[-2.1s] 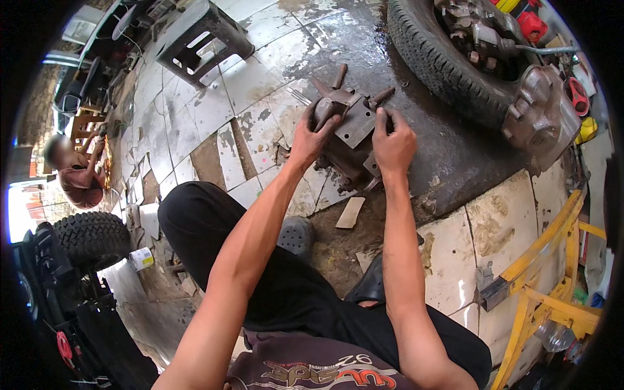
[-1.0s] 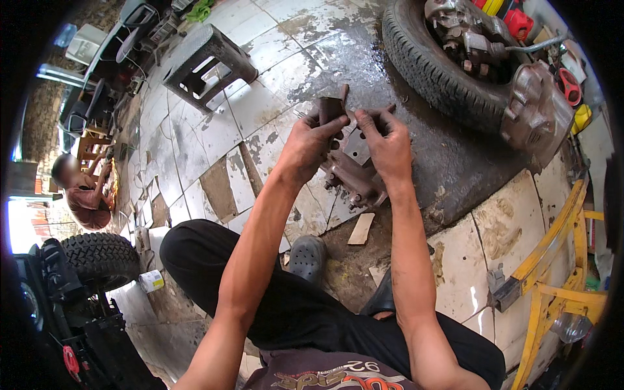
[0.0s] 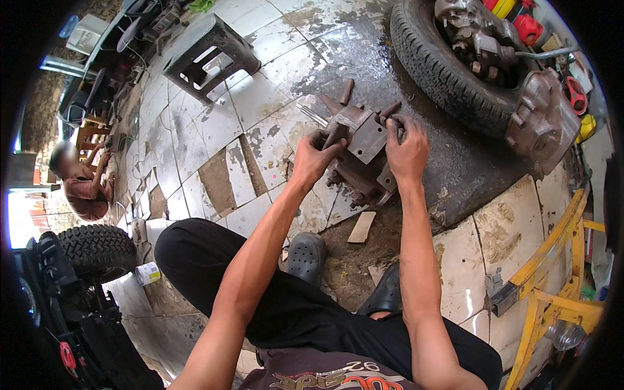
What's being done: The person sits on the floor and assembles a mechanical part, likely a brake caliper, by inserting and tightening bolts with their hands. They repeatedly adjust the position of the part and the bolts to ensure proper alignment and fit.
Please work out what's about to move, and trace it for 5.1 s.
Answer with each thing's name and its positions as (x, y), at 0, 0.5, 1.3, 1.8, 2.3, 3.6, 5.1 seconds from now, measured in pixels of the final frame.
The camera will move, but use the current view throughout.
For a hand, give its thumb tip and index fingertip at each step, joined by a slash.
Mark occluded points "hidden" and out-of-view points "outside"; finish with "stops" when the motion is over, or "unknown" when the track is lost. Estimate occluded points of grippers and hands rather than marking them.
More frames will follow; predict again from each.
small dark metal plate: (334, 136) (335, 141) (337, 138) (339, 123) (330, 141) (340, 134) (337, 138)
left hand: (345, 143)/(337, 142) (344, 144)/(331, 150) (351, 138)/(334, 116) (351, 125)/(331, 114) (341, 141)/(317, 129) (352, 135)/(333, 121) (349, 138)/(332, 125)

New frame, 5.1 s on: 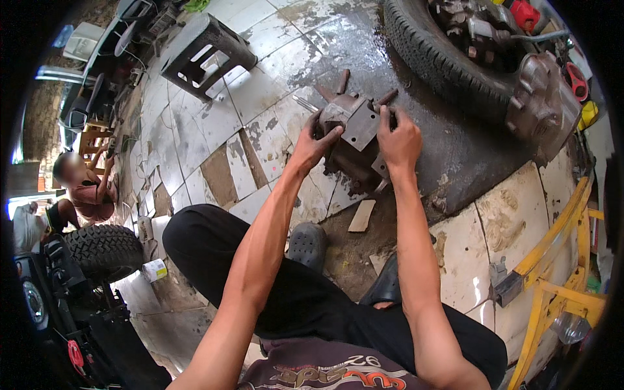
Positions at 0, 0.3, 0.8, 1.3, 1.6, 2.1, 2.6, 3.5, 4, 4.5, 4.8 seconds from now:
small dark metal plate: (331, 128) (329, 124) (331, 116) (327, 114) (326, 113) (335, 122) (325, 115) (329, 125) (331, 123) (334, 118) (336, 114)
left hand: (342, 127)/(326, 115) (343, 123)/(326, 111) (345, 117)/(328, 107) (342, 113)/(322, 109) (342, 116)/(320, 107) (347, 121)/(330, 107) (340, 113)/(329, 110) (343, 125)/(323, 112) (344, 123)/(314, 103) (348, 126)/(325, 110) (344, 122)/(323, 107)

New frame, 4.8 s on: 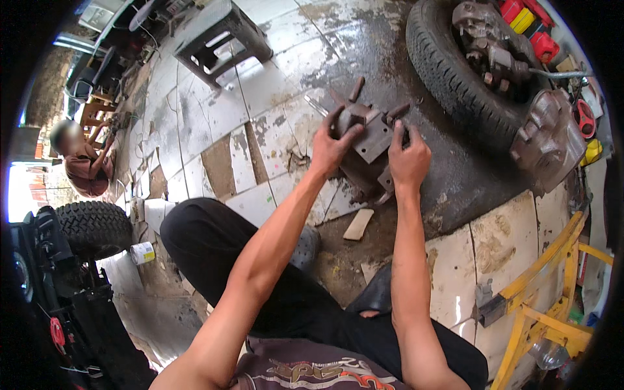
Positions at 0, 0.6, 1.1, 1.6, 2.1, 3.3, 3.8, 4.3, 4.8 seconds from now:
small dark metal plate: (346, 122) (345, 123) (343, 128) (303, 144) (334, 165) hidden hidden hidden hidden
left hand: (353, 131)/(334, 113) (362, 128)/(332, 103) (348, 135)/(328, 115) (306, 143)/(299, 144) (339, 169)/(334, 153) (363, 229)/(358, 212) (360, 234)/(359, 234) (369, 219)/(371, 208) (370, 227)/(374, 204)

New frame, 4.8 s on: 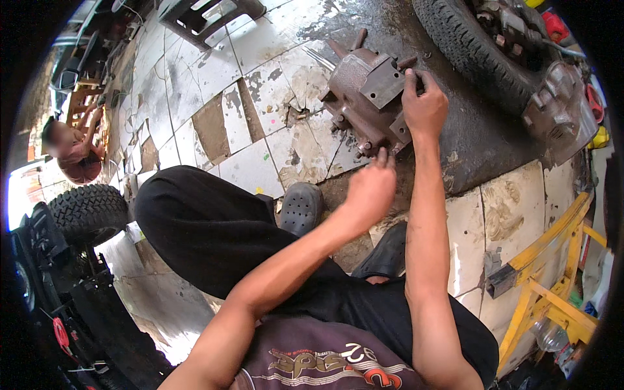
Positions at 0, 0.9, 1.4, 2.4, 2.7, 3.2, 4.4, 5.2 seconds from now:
small dark metal plate: hidden (352, 27) (373, 46) (386, 49) (390, 52) (387, 49) stops
thin flat metal piece: (418, 84) (432, 117) hidden hidden hidden hidden hidden hidden
left hand: (381, 182)/(385, 157) (363, 12)/(362, 13) (386, 50)/(381, 43) (395, 59)/(388, 57) (403, 62)/(394, 62) (403, 62)/(387, 64) stops
right hand: (408, 68)/(411, 69) (427, 121)/(429, 109) (371, 142)/(368, 123) (358, 132)/(359, 117) (362, 136)/(363, 120) (364, 135)/(364, 122) (364, 136)/(366, 120) (368, 141)/(369, 124)

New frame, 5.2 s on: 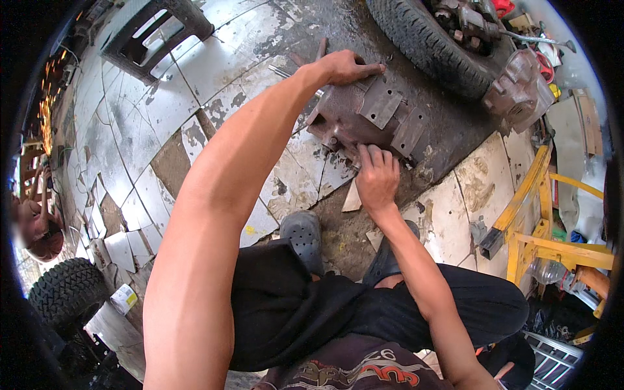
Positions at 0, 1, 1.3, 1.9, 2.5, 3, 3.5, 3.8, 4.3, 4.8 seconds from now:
small dark metal plate: (359, 60) (336, 55) hidden hidden hidden hidden (348, 71) (349, 70) (360, 67) (367, 81)
thin flat metal piece: hidden hidden hidden (381, 195) (417, 125) (435, 119) (421, 114) (424, 110) (419, 112) (396, 120)
left hand: (384, 71)/(358, 72) (348, 60)/(338, 53) (334, 158)/(316, 110) (359, 200)/(369, 168) (373, 158)/(388, 111) (361, 175)/(359, 168) (368, 74)/(357, 68) (371, 72)/(356, 71) (380, 70)/(361, 70) (378, 85)/(359, 75)
right hand: (359, 157)/(358, 140) (332, 169)/(327, 162) (365, 204)/(357, 195) (373, 203)/(379, 185) (414, 128)/(412, 118) (438, 125)/(437, 112) (419, 118)/(424, 110) (423, 116)/(426, 107) (418, 119)/(421, 104) (385, 137)/(398, 120)

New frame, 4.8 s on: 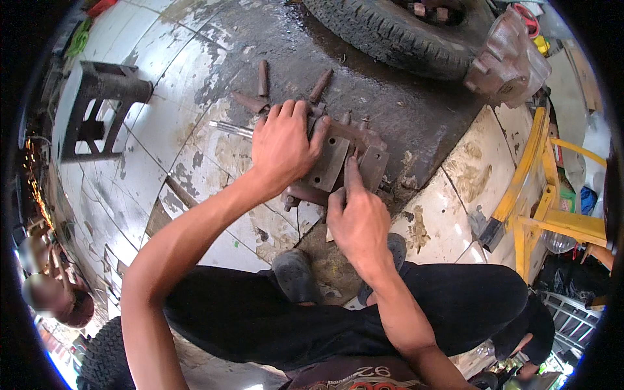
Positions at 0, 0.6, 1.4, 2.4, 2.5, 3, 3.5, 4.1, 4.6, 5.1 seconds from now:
small dark metal plate: (312, 119) (290, 130) (287, 123) (290, 121) stops
thin flat metal piece: (353, 161) (350, 158) (343, 158) (353, 139) (346, 154) (351, 142) (355, 137) (345, 153) (340, 145) (344, 139)
left hand: (325, 122)/(302, 112) (301, 116)/(297, 112) (300, 109)/(287, 114) (302, 109)/(288, 112) (301, 110)/(286, 113) (301, 111)/(288, 113) (303, 109)/(291, 110) stops
right hand: (342, 188)/(357, 157) (331, 199)/(354, 159) (331, 197)/(348, 159) (340, 180)/(354, 145) (338, 184)/(350, 150) (341, 186)/(354, 149) (341, 178)/(357, 143) (333, 183)/(350, 149) (335, 183)/(340, 151) (335, 183)/(342, 148)

